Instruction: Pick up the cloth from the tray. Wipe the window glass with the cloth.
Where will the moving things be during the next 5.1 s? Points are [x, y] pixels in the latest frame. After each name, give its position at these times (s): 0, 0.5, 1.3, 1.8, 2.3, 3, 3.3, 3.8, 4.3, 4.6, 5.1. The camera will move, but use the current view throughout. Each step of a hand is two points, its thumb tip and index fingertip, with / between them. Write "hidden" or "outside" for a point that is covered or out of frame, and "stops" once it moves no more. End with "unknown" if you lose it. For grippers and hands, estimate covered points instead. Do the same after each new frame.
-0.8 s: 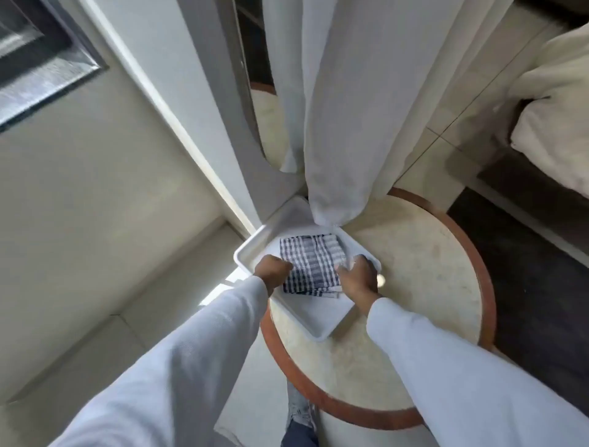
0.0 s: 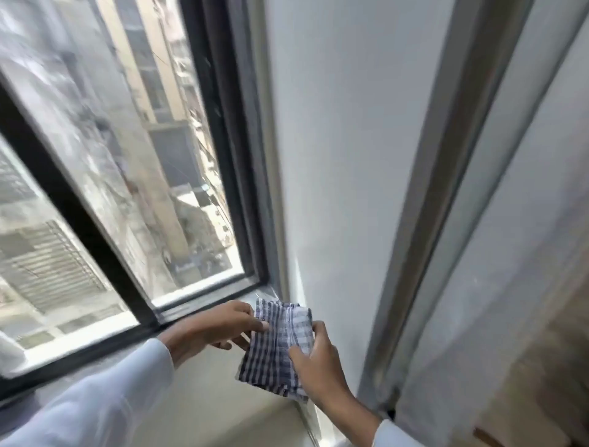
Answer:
checkered cloth: [277, 347] outside outside outside outside outside outside outside outside outside outside
left hand: [265, 326]/[260, 330] outside unknown
right hand: [292, 342]/[296, 334] outside outside outside outside outside outside outside outside [5, 2]/outside outside

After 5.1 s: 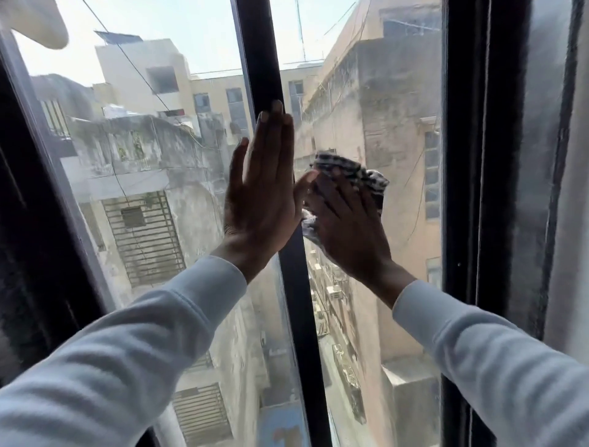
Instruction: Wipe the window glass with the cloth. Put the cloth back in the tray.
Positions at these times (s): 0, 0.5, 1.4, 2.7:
checkered cloth: [344, 192] [387, 181] [355, 327] outside
left hand: [308, 165]/[281, 112] [309, 165]/[280, 111] [294, 226]/[297, 178] outside
right hand: [310, 215]/[307, 181] [355, 190]/[370, 156] [350, 305]/[341, 284] outside

